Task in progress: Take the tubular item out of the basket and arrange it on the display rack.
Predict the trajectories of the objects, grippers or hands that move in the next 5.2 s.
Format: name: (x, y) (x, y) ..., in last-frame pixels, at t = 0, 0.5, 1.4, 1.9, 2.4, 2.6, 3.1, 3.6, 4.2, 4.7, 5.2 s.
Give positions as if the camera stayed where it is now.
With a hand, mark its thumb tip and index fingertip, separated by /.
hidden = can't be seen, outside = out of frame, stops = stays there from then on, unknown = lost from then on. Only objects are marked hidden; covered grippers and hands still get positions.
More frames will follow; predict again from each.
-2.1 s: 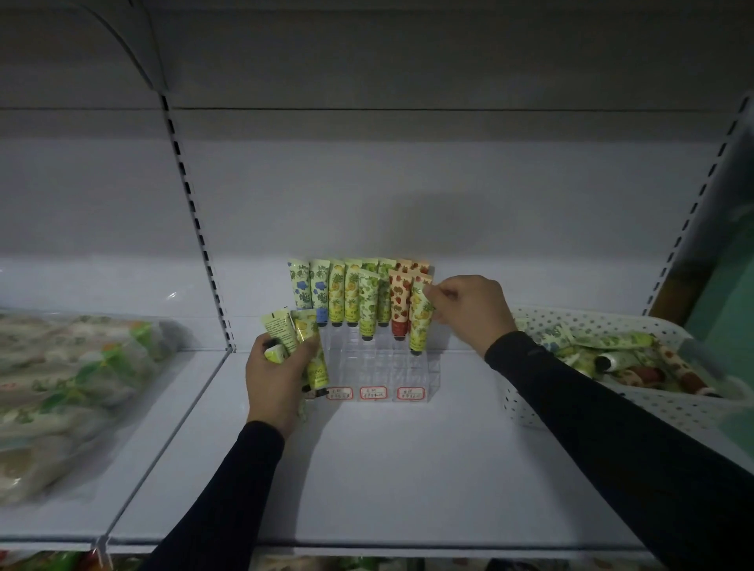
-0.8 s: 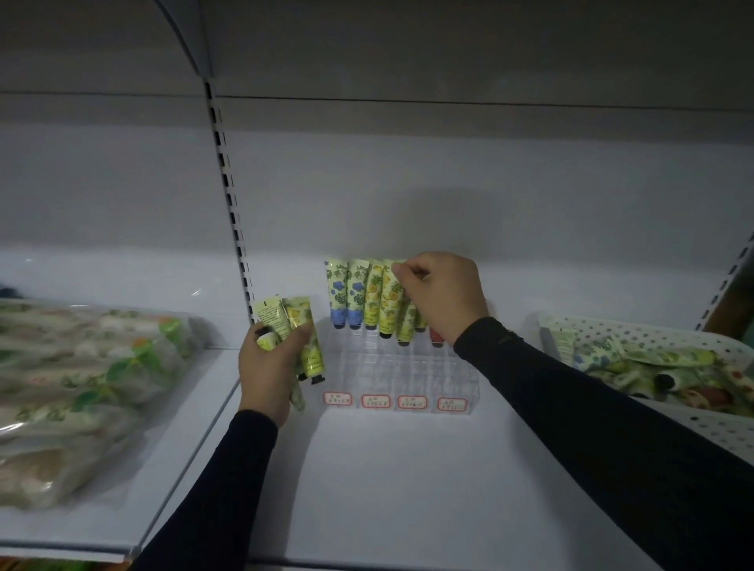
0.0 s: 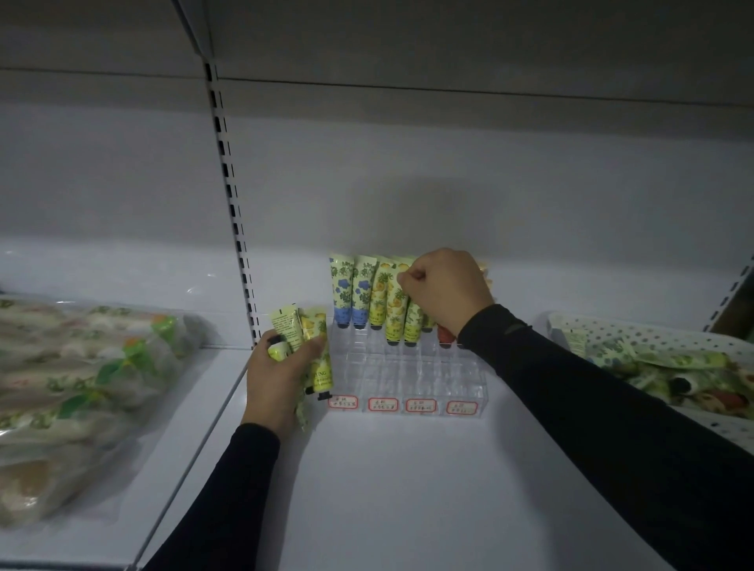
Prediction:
yellow floral hand cream tube: (319, 353) (319, 353) (385, 312) (378, 298) (377, 306) (377, 307) (378, 307) (380, 306) stops
yellow floral hand cream tube: (292, 332) (290, 331) (294, 323) (284, 336) (285, 336) (287, 335) (286, 336) (348, 361) (401, 344) (408, 310) (398, 317)
green leaf-print hand cream tube: (284, 360) (284, 360) (283, 350) (273, 355) (275, 355) (275, 355) (274, 355) (310, 413) (346, 413) (287, 391) (286, 392)
left hand: (320, 341)/(308, 334) (321, 341)/(309, 332) (309, 310)/(305, 312) (298, 330)/(297, 334) (301, 331)/(297, 335) (301, 330)/(297, 335) (299, 335)/(299, 335) (348, 334)/(369, 341) (383, 355)/(389, 355) (283, 354)/(283, 357) (286, 352)/(287, 352)
right hand: (403, 269)/(426, 296) (400, 271)/(420, 294) (397, 273)/(403, 281) (385, 260)/(393, 274) (379, 266)/(392, 287) (380, 267)/(395, 287) (375, 266)/(387, 275) (369, 308)/(351, 290) (416, 309)/(411, 310) (419, 272)/(418, 283) (406, 283)/(409, 295)

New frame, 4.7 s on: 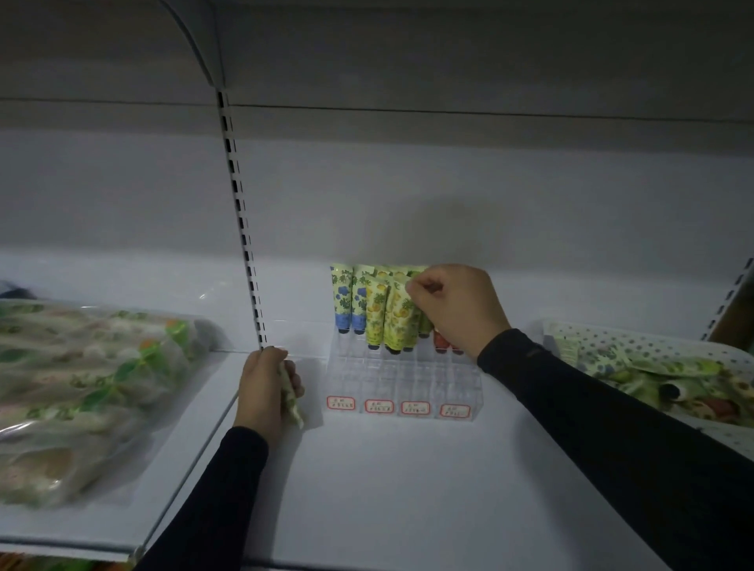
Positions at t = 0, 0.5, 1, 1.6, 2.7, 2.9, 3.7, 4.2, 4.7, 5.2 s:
yellow floral hand cream tube: (399, 316) (389, 322) (391, 326) (390, 326) (414, 323) (414, 323) (414, 323) (414, 323) (414, 323) hidden
green leaf-print hand cream tube: (289, 392) (288, 392) (289, 393) (288, 391) (365, 335) (362, 333) (374, 339) (412, 375) (445, 288) (438, 294)
left hand: (285, 357)/(285, 360) (288, 355)/(289, 355) (291, 353)/(293, 355) (293, 350)/(295, 350) (341, 352)/(352, 336) (343, 332)/(351, 332) (368, 337)/(377, 329) (400, 363)/(413, 367) (362, 381)/(324, 354) (421, 311)/(401, 274)
right hand: (411, 280)/(410, 290) (400, 290)/(403, 302) (394, 289)/(403, 305) (393, 291)/(400, 303) (413, 318)/(409, 338) (409, 335)/(403, 355) (385, 370)/(389, 355) (422, 340)/(418, 338) (464, 253)/(466, 278) (452, 259)/(469, 288)

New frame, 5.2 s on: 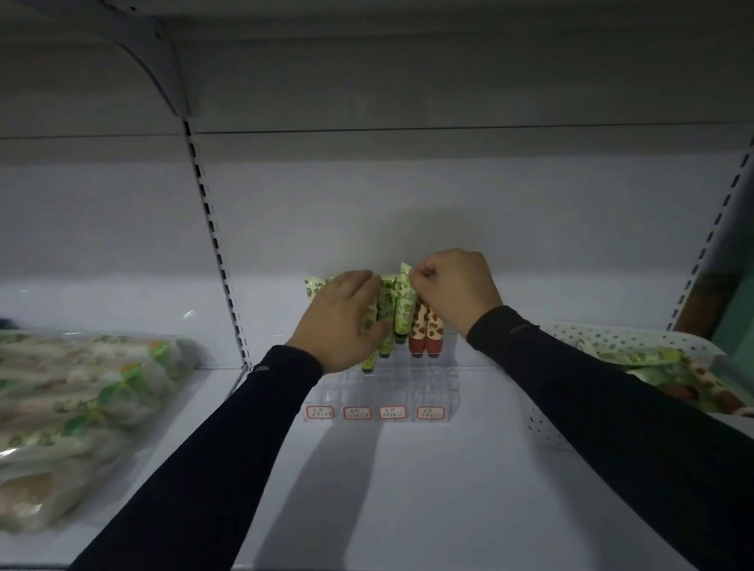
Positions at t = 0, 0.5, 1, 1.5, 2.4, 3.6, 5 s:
green leaf-print hand cream tube: (405, 301) (406, 287) (401, 268) (399, 272) (402, 317) stops
left hand: (388, 318)/(372, 283) (390, 327)/(386, 289) (391, 329)/(380, 291) (391, 327)/(382, 286) (378, 334)/(378, 287) (375, 337)/(379, 283) (533, 334)/(511, 295)
right hand: (417, 267)/(433, 293) (419, 249)/(428, 268) (414, 231)/(426, 258) (408, 230)/(424, 250) (408, 290)/(422, 309) (406, 283)/(421, 303) (614, 323)/(608, 307)

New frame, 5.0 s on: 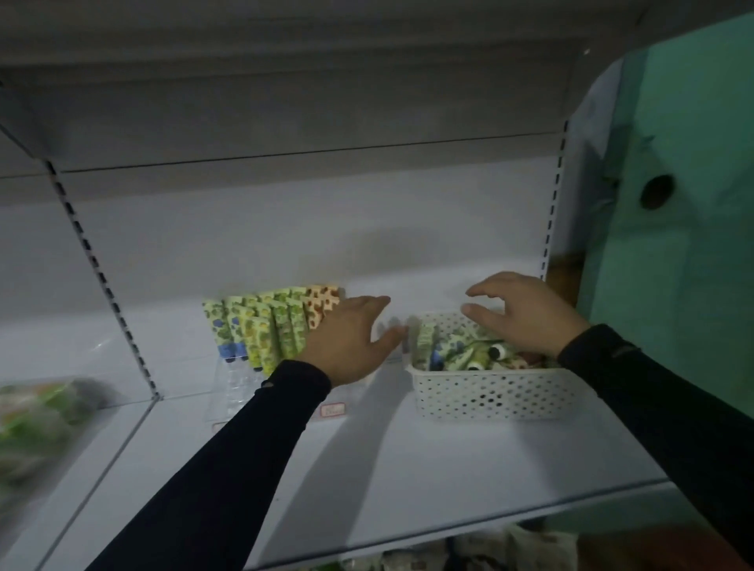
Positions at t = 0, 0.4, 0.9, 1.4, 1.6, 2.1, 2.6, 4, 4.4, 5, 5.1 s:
green leaf-print hand cream tube: hidden (508, 331) (500, 338) (496, 336) (495, 334) (499, 335) (492, 342) (372, 341) (350, 370) (308, 367) (309, 372)
yellow floral hand cream tube: hidden hidden hidden hidden hidden (488, 346) (488, 350) (363, 363) (278, 401) (278, 428) (276, 429)
yellow floral hand cream tube: hidden hidden hidden (468, 330) (465, 318) (459, 312) (455, 322) (327, 374) (259, 417) (260, 436) (258, 437)
blue floral hand cream tube: hidden hidden hidden hidden hidden hidden (446, 347) (317, 397) (251, 440) (244, 444) (243, 445)
left hand: (401, 325)/(387, 293) (484, 343)/(465, 328) (492, 360)/(469, 361) (488, 357)/(476, 339) (488, 338)/(472, 322) (477, 304)/(463, 297) (443, 292)/(444, 279) (342, 325)/(338, 325) (263, 367)/(263, 362) (285, 391)/(278, 373) (286, 390)/(280, 373)
right hand: (462, 307)/(464, 293) (518, 339)/(507, 315) (497, 351)/(486, 322) (499, 345)/(488, 325) (501, 346)/(489, 324) (501, 343)/(497, 337) (500, 347)/(492, 331) (349, 339)/(339, 346) (311, 354)/(319, 358) (298, 394)/(304, 357) (295, 368)/(304, 365)

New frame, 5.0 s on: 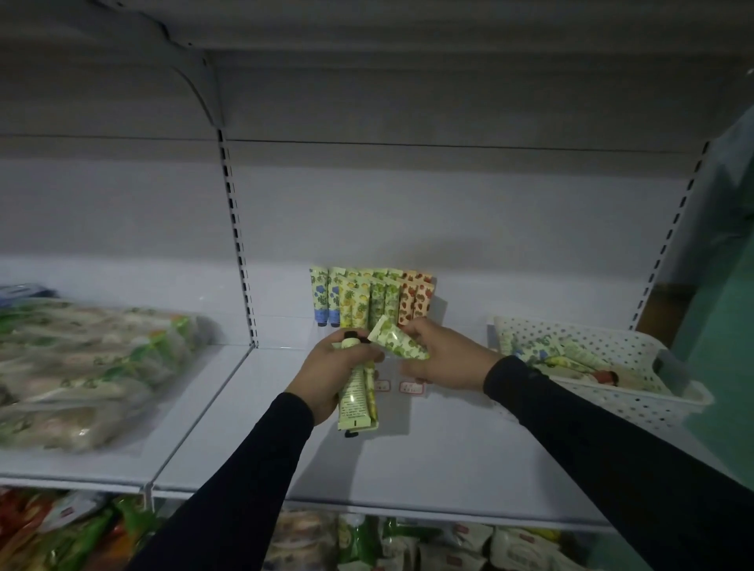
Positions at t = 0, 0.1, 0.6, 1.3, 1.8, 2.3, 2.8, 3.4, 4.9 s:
green leaf-print hand cream tube: (399, 341) (401, 345) (416, 337) (400, 310) (391, 318) (391, 319) (391, 320) (388, 328) (388, 328)
yellow floral hand cream tube: (370, 389) (369, 388) (357, 385) hidden hidden hidden hidden (357, 346) (367, 318)
yellow floral hand cream tube: (353, 391) (353, 392) (341, 384) (308, 377) (305, 380) (306, 379) (308, 378) (338, 359) (336, 383)
blue floral hand cream tube: (338, 396) (336, 396) (330, 398) (293, 393) (291, 396) (291, 395) (295, 396) hidden (322, 395)
left hand: (380, 357)/(376, 340) (383, 356)/(377, 341) (356, 351)/(352, 337) (319, 344)/(320, 337) (316, 348)/(316, 338) (318, 347)/(317, 338) (321, 346)/(318, 334) (353, 320)/(345, 310) (355, 337)/(352, 338)
right hand: (391, 362)/(395, 332) (393, 338)/(396, 339) (409, 318)/(409, 307) (406, 283)/(406, 290) (393, 291)/(394, 302) (391, 289)/(400, 304) (390, 287)/(401, 304) (359, 371)/(361, 381) (385, 294)/(383, 309)

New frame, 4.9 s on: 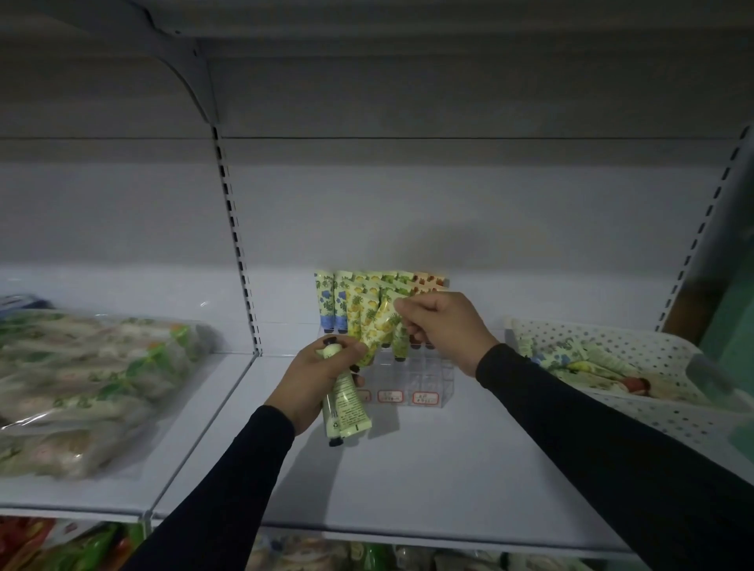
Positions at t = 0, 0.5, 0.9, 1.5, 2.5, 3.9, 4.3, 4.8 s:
yellow floral hand cream tube: (379, 330) (359, 319) (346, 323) stops
yellow floral hand cream tube: (346, 398) (296, 390) (289, 394) (290, 395) (301, 377) (387, 331) (395, 328) (375, 328)
blue floral hand cream tube: (331, 412) (281, 413) (275, 417) (275, 417) (289, 397) (333, 413) (325, 408) (287, 399)
left hand: (365, 348)/(362, 349) (309, 346)/(306, 347) (303, 351)/(300, 353) (303, 352)/(300, 354) (302, 319)/(292, 341) (361, 331)/(369, 364) (347, 371)/(351, 362) (295, 344)/(312, 339)
right hand: (397, 301)/(395, 317) (374, 287)/(384, 312) (351, 293)/(370, 318) (356, 292)/(369, 312) (323, 310)/(339, 323) (413, 309)/(403, 316) (417, 297)/(413, 308) (380, 294)/(389, 314)

